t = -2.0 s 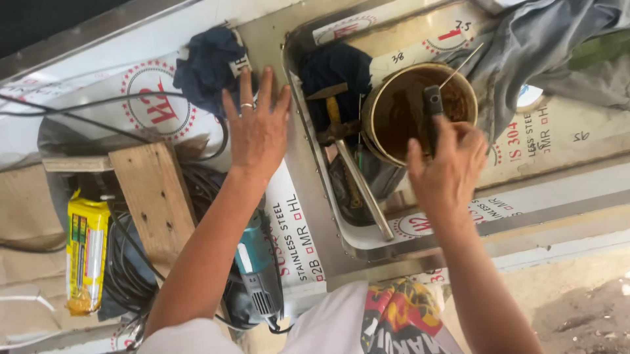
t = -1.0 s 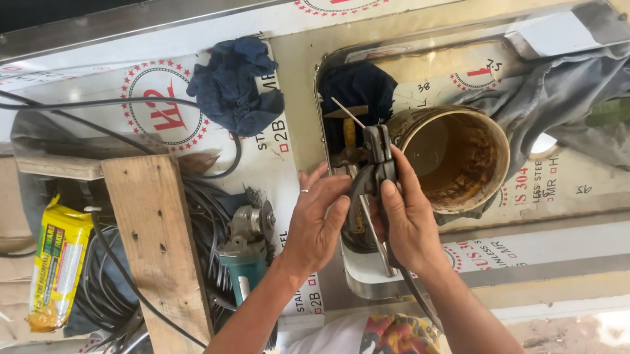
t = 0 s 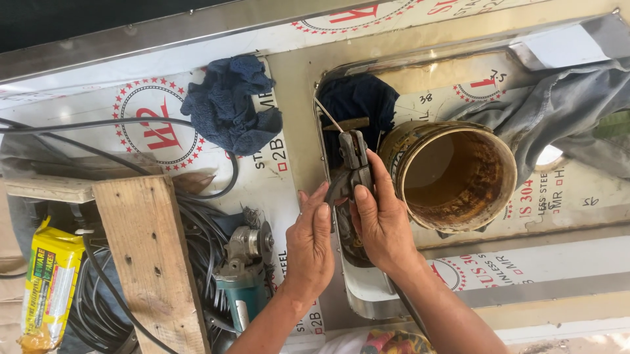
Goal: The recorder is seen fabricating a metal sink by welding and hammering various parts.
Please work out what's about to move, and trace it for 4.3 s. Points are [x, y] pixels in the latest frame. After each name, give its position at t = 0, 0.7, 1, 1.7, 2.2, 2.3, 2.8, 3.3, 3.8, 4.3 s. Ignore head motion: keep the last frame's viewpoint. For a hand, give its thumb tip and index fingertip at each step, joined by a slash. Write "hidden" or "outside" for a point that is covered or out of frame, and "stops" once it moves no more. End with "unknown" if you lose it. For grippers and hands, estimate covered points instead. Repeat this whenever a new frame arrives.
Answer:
black welding electrode holder: [355, 177] [353, 177] [352, 176] [460, 164] [502, 162] [498, 159] [482, 156] [479, 163] stops
blue cloth rag: [232, 103] [232, 103] [232, 103] [231, 98] [299, 84] [301, 84] [298, 83] [297, 85] [290, 89] [237, 65]
steel-handled ball-peen hammer: [370, 220] [370, 220] [370, 220] [370, 220] [370, 220] [370, 220] [370, 220] [356, 203] [368, 209] [331, 149]
left hand: [324, 208]/[331, 186] [323, 204]/[331, 184] [321, 208]/[333, 201] [253, 145]/[243, 119] [314, 117]/[319, 94] [315, 116]/[320, 96] [310, 109]/[318, 92] [309, 108]/[316, 94] [289, 102]/[291, 91] [221, 74]/[211, 78]
right hand: [356, 189]/[367, 152] [354, 188]/[363, 152] [358, 189]/[368, 152] [455, 179]/[481, 147] [500, 162]/[531, 142] [492, 165]/[526, 144] [468, 174]/[521, 152] [355, 207]/[365, 198] [353, 200]/[363, 201] [310, 132]/[332, 138]

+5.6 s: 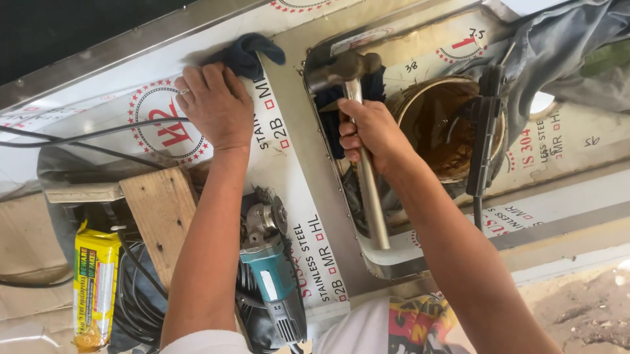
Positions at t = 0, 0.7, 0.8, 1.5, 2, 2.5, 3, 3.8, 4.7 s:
steel-handled ball-peen hammer: [363, 143] [363, 142] [366, 147] [368, 146] [361, 145] [326, 149] [344, 142] [356, 146] [361, 140]
right hand: [348, 96]/[356, 111] [349, 102]/[361, 115] [345, 109]/[357, 123] [347, 108]/[358, 124] [357, 106]/[349, 99] [333, 100]/[329, 105] [349, 102]/[345, 102] [343, 112]/[339, 93] [351, 104]/[349, 87]

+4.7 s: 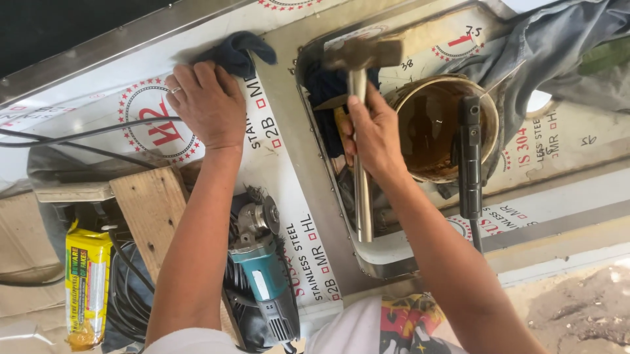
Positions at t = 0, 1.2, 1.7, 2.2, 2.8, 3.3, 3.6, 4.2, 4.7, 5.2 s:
black welding electrode holder: [470, 145] [470, 145] [470, 145] [470, 145] [470, 145] [470, 145] [470, 145] [470, 145] [470, 145] [455, 152]
blue cloth rag: [236, 52] [236, 56] [241, 54] [242, 55] [240, 53] [240, 52] [237, 55] [238, 61] [232, 60] [211, 84]
steel-handled ball-peen hammer: [359, 138] [351, 146] [368, 153] [366, 147] [361, 154] [354, 163] [356, 170] [358, 167] [351, 164] [346, 167]
left hand: [222, 70]/[213, 72] [221, 71]/[211, 73] [221, 70]/[214, 72] [220, 70]/[213, 69] [218, 72]/[213, 69] [218, 75]/[211, 74] [218, 78]/[211, 73] [219, 80]/[212, 77] [216, 80]/[208, 77] [267, 97]/[249, 80]
right hand: [350, 101]/[349, 83] [334, 116]/[335, 94] [352, 107]/[355, 105] [370, 81]/[358, 113] [356, 90]/[352, 120] [356, 102]/[349, 131] [355, 105]/[348, 134] [349, 101]/[346, 133] [331, 130]/[342, 136] [435, 183]/[472, 156]

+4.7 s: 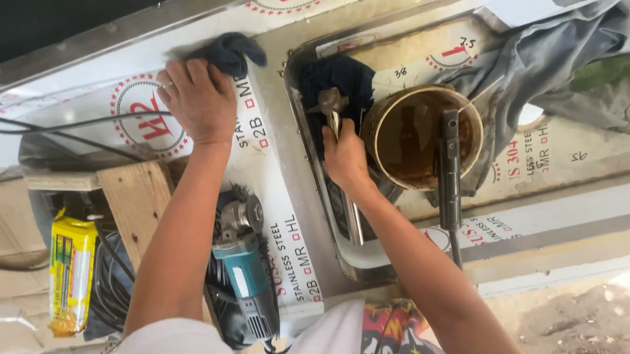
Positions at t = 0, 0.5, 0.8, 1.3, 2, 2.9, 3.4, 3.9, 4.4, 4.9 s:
black welding electrode holder: [450, 157] [443, 155] [476, 136] [345, 151] [364, 152] [358, 157] [352, 160] [336, 163] stops
blue cloth rag: [226, 53] [204, 75] [204, 75] [204, 75] [222, 62] [244, 104] [244, 117] stops
left hand: [211, 72]/[202, 68] [258, 90]/[241, 73] [379, 219]/[370, 208] [309, 183]/[331, 181] [229, 110]/[218, 67] [275, 110]/[261, 76] [315, 169]/[309, 159] [308, 188]/[333, 194] [300, 188]/[331, 198] [301, 190]/[330, 204]
right hand: [324, 127]/[334, 134] [423, 184]/[460, 159] [457, 171]/[491, 136] [355, 180]/[368, 135] [369, 179]/[386, 138] [366, 182]/[380, 140] [360, 187]/[372, 145] [345, 190]/[354, 150] [342, 194]/[347, 151] [342, 194]/[349, 151]

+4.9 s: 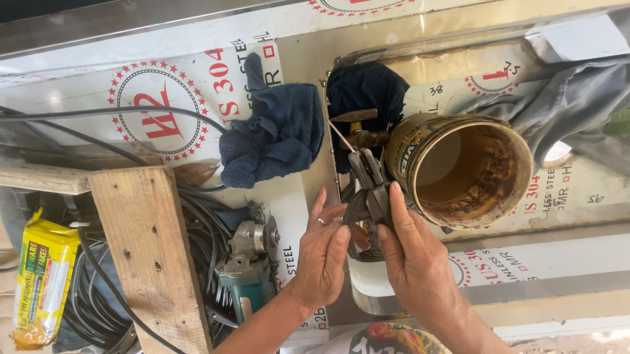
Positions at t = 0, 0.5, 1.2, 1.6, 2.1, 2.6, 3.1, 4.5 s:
black welding electrode holder: [371, 196] [374, 195] [380, 194] [416, 199] [551, 167] [573, 203] [624, 277] [624, 277]
blue cloth rag: [273, 132] [273, 132] [273, 132] [273, 132] [304, 110] [312, 105] [315, 99] [306, 94]
steel-handled ball-peen hammer: [362, 141] [362, 141] [362, 141] [362, 141] [362, 141] [362, 141] [364, 181] [366, 186]
left hand: [340, 229]/[366, 242] [341, 230]/[367, 241] [345, 229]/[366, 237] [356, 240]/[370, 228] [312, 135]/[311, 91] [322, 124]/[338, 102] [320, 115]/[329, 98] [315, 108]/[318, 93]
right hand: [382, 232]/[396, 185] [383, 232]/[398, 186] [387, 232]/[405, 188] [412, 228]/[437, 184] [502, 169]/[545, 137] [474, 173]/[530, 142] [359, 203]/[363, 187] [357, 182]/[364, 178]

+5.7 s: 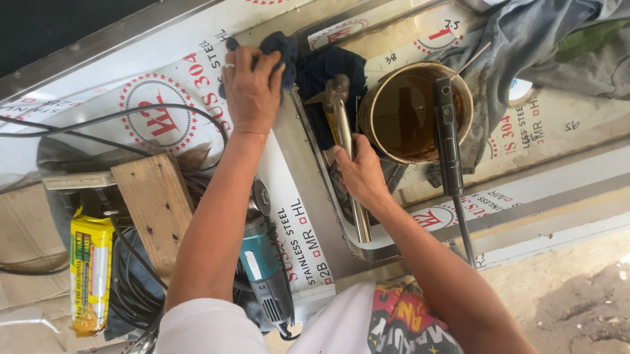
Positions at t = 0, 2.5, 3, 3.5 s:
blue cloth rag: [269, 59] [218, 99] stops
steel-handled ball-peen hammer: [348, 152] [342, 138] [349, 134] [338, 151]
left hand: [281, 71]/[278, 58] [238, 23]/[192, 8] [237, 29]/[187, 11] [234, 33]/[183, 15]
right hand: [335, 146]/[342, 142] [330, 107]/[337, 126] [335, 103]/[341, 125] [322, 136]/[323, 115]

